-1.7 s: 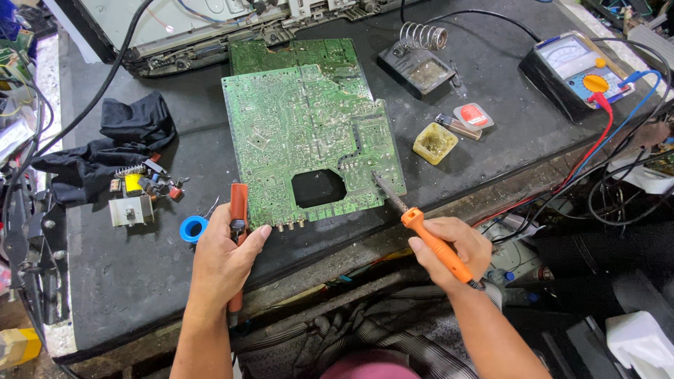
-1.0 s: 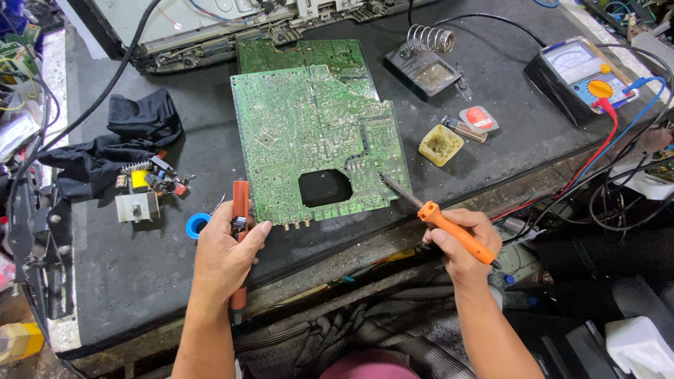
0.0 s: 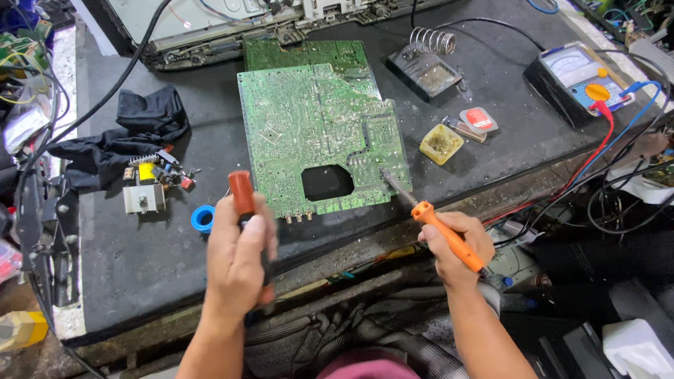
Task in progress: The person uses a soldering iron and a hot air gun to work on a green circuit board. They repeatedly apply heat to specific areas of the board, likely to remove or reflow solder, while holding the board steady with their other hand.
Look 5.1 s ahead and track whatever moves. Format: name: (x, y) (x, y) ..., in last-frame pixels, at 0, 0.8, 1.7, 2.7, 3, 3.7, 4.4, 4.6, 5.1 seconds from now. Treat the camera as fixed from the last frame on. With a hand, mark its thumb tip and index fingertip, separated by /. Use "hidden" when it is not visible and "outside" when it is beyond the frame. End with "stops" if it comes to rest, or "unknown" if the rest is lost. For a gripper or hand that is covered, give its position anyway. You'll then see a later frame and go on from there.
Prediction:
orange soldering iron: (432, 220) (440, 211) (475, 222) (439, 211) (439, 210) (434, 216) (473, 221) (470, 214) (503, 164)
red and black desoldering pump: (251, 230) (370, 117) (399, 166) (345, 158) (359, 119) (362, 110) (359, 180) (334, 210) (337, 192)
left hand: (257, 219)/(268, 209) (391, 119)/(386, 90) (427, 174)/(431, 153) (367, 163)/(367, 133) (381, 122)/(381, 98) (382, 121)/(381, 104) (395, 192)/(393, 184) (308, 207)/(356, 239) (347, 193)/(349, 179)
right hand: (429, 225)/(439, 218) (437, 210)/(444, 198) (475, 229)/(485, 215) (439, 215)/(447, 203) (438, 216)/(448, 203) (428, 220)/(441, 209) (473, 226)/(484, 219) (467, 218)/(479, 208) (491, 155)/(501, 151)

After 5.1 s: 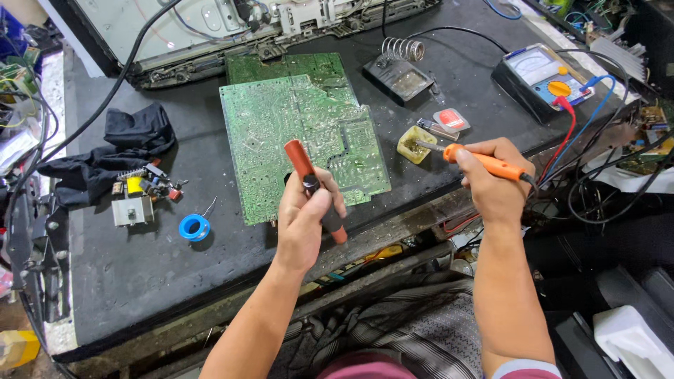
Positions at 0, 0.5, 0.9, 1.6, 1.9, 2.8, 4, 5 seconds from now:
orange soldering iron: (472, 159) (436, 198) (426, 202) (424, 193) (420, 193) (418, 194) (463, 160) (413, 210)
red and black desoldering pump: (316, 193) (291, 180) (296, 152) (315, 120) (317, 119) (320, 117) (310, 194) (295, 159)
left hand: (325, 193)/(327, 180) (303, 177)/(306, 163) (312, 147)/(315, 132) (332, 119)/(332, 107) (333, 118)/(333, 105) (336, 116)/(338, 104) (275, 191)/(330, 222) (312, 159)/(310, 142)
right hand: (460, 151)/(469, 147) (438, 205)/(446, 194) (427, 209)/(434, 200) (424, 201)/(432, 192) (421, 200)/(428, 190) (422, 203)/(431, 191) (447, 152)/(458, 147) (412, 219)/(422, 206)

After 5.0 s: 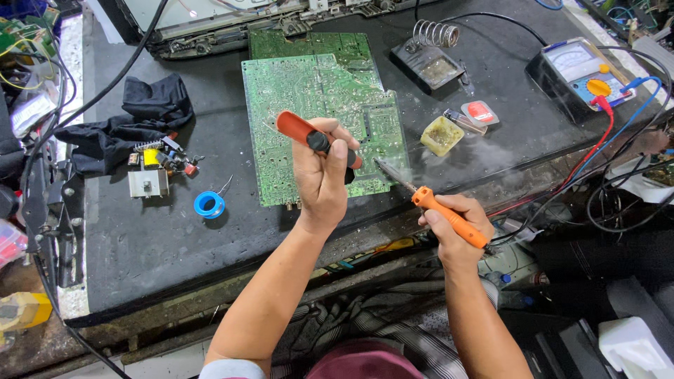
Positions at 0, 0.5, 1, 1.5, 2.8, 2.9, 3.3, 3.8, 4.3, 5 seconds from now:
orange soldering iron: (433, 204) (431, 206) (425, 210) (417, 215) (418, 213) (416, 214) (411, 217) stops
red and black desoldering pump: (320, 142) (330, 141) (335, 142) (339, 143) (344, 145) stops
left hand: (338, 143)/(338, 125) (346, 141)/(349, 127) (352, 143)/(354, 129) (356, 144)/(358, 128) (359, 145)/(362, 129) stops
right hand: (431, 213)/(442, 201) (428, 215)/(441, 202) (416, 221)/(429, 207) (418, 224)/(411, 220) (411, 224)/(413, 218) (408, 225)/(410, 218) (401, 227)/(401, 219) stops

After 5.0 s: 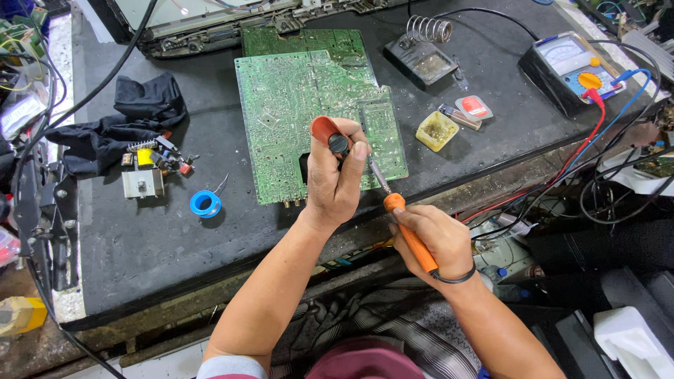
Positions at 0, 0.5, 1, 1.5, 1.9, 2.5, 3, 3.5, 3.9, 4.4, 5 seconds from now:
orange soldering iron: (402, 216) (409, 212) (410, 212) (411, 211) (411, 212) (412, 211) (417, 209) (413, 209) (411, 209) (433, 227) (442, 187)
red and black desoldering pump: (338, 143) (352, 94) (363, 88) (370, 89) (371, 89) (371, 88) (373, 89) (372, 89) (374, 89) (403, 121) (328, 168)
left hand: (354, 144)/(356, 128) (371, 99)/(370, 84) (381, 95)/(381, 78) (386, 97)/(389, 80) (388, 98)/(390, 81) (386, 98)/(390, 81) (388, 98)/(392, 82) (387, 96)/(391, 81) (389, 98)/(392, 83) (421, 140)/(422, 120) (324, 157)/(350, 163)
right hand: (394, 224)/(393, 218) (402, 222)/(398, 211) (404, 223)/(400, 211) (404, 224)/(400, 209) (405, 224)/(400, 209) (408, 226)/(402, 210) (412, 223)/(408, 208) (409, 222)/(404, 209) (403, 222)/(402, 209) (423, 242)/(430, 230) (443, 196)/(449, 182)

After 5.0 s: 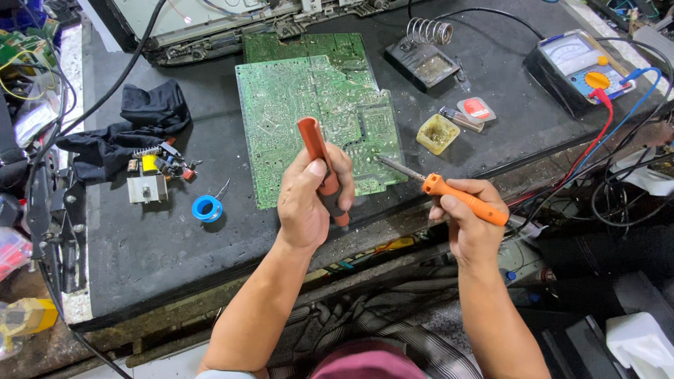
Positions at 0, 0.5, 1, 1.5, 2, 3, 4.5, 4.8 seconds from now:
orange soldering iron: (443, 191) (434, 193) (429, 200) (420, 209) (420, 208) (436, 199) (406, 209) (404, 212)
red and black desoldering pump: (324, 174) (330, 128) (332, 115) (338, 114) (346, 112) (308, 175) (337, 203) (332, 201)
left hand: (320, 163)/(346, 168) (349, 132)/(352, 112) (353, 119)/(350, 100) (358, 118)/(356, 98) (365, 116)/(364, 99) (292, 163)/(330, 181) (349, 214)/(334, 176) (349, 211)/(341, 179)
right hand: (444, 199)/(451, 185) (436, 201)/(442, 188) (428, 210)/(438, 196) (416, 215)/(431, 204) (417, 215)/(432, 204) (435, 210)/(449, 198) (396, 220)/(403, 211) (396, 221)/(401, 213)

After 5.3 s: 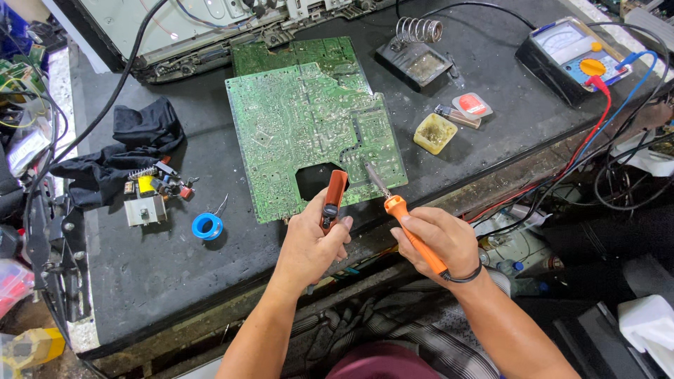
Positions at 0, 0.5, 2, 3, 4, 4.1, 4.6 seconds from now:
orange soldering iron: (405, 219) (395, 220) (391, 221) (393, 220) (391, 220) (391, 221) (398, 218)
right hand: (399, 227)/(400, 221) (388, 232)/(391, 224) (381, 234)/(385, 231) (383, 230)/(386, 224) (380, 236)/(382, 231) (381, 236)/(383, 229) (394, 231)/(395, 225)

